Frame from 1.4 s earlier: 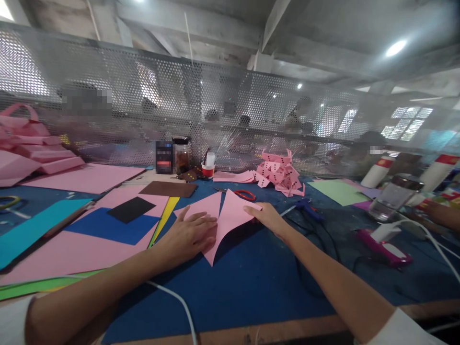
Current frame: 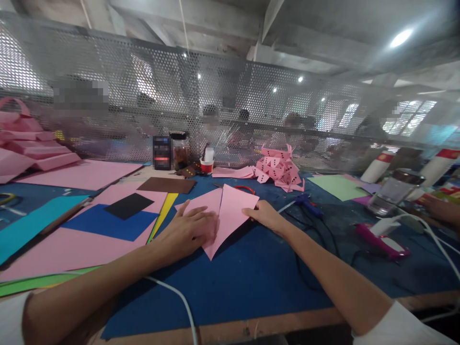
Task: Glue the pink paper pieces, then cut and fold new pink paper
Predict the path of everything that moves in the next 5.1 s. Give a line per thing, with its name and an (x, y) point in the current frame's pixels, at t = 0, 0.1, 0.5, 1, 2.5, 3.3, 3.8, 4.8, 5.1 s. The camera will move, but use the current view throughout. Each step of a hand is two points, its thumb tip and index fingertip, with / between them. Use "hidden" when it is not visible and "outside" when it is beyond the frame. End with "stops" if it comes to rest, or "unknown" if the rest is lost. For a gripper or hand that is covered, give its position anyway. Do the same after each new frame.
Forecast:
left hand: (211, 234)/(221, 219) (210, 235)/(222, 220) (213, 236)/(222, 224) (213, 235)/(221, 222) (212, 236)/(220, 225) (212, 236)/(221, 226) (213, 237)/(222, 225) (213, 238)/(221, 232) (213, 237)/(221, 230)
right hand: (244, 211)/(247, 217) (243, 209)/(247, 216) (241, 215)/(246, 220) (242, 218)/(246, 220) (241, 218)/(242, 217) stops

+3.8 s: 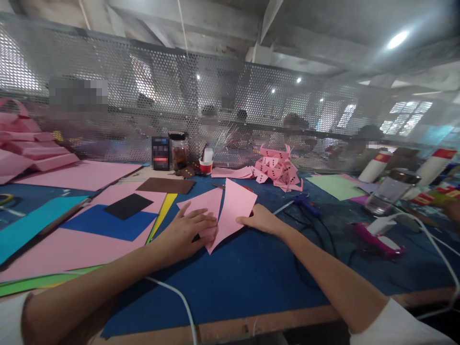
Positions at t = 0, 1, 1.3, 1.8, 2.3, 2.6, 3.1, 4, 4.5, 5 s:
left hand: (211, 237)/(221, 225) (212, 238)/(219, 232) (211, 237)/(219, 230) (211, 237)/(220, 236) (211, 239)/(219, 235) (211, 238)/(220, 235) (212, 239)/(220, 240) (212, 240)/(219, 241) stops

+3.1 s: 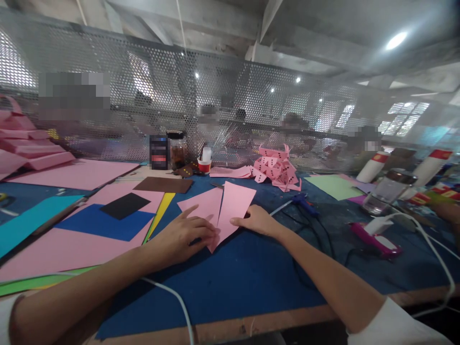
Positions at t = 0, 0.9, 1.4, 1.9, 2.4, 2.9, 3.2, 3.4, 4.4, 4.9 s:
left hand: (210, 239)/(218, 239) (210, 240)/(217, 240) (209, 241)/(216, 244) (210, 240)/(216, 243) (210, 243)/(217, 245) (211, 244)/(216, 246) (210, 245)/(216, 246) (210, 245)/(216, 245) (208, 248)/(216, 249) (206, 253)/(214, 253)
right hand: (231, 221)/(237, 222) (233, 224)/(238, 222) (232, 226)/(237, 224) (233, 227)/(235, 221) (230, 225)/(235, 224) (231, 229)/(232, 224) (232, 230)/(232, 223) (232, 230)/(232, 222) (231, 231)/(230, 219) (228, 232)/(230, 226)

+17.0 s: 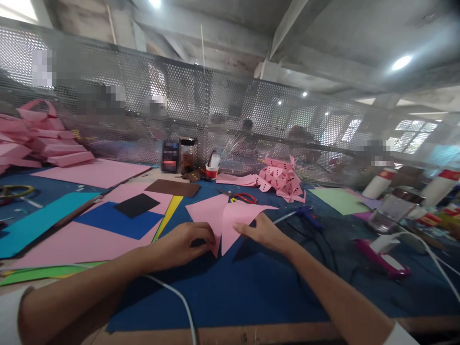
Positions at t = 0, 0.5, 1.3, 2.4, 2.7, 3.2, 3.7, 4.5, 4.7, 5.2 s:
pink paper triangle: (238, 218) (231, 230) (217, 201) (222, 219) (222, 216) (222, 216) (217, 203) (236, 195) stops
pink paper triangle: (208, 212) (211, 239) (211, 239) (211, 239) (211, 239) (211, 239) (211, 239) (213, 216) stops
red and yellow scissors: (241, 197) (241, 197) (241, 197) (238, 200) (240, 200) (257, 198) (263, 199) hidden hidden hidden
left hand: (212, 246)/(216, 250) (213, 226)/(214, 215) (203, 208)/(203, 204) (201, 227)/(209, 224) (201, 227)/(209, 224) (201, 226)/(209, 224) (207, 220)/(211, 215) (215, 246)/(218, 224) (214, 242)/(217, 224) (209, 229)/(213, 223)
right hand: (234, 226)/(232, 220) (228, 262)/(219, 234) (239, 215)/(240, 215) (242, 202)/(244, 197) (244, 202)/(246, 196) (260, 200)/(261, 195) (236, 204)/(235, 201) (251, 199)/(251, 201) stops

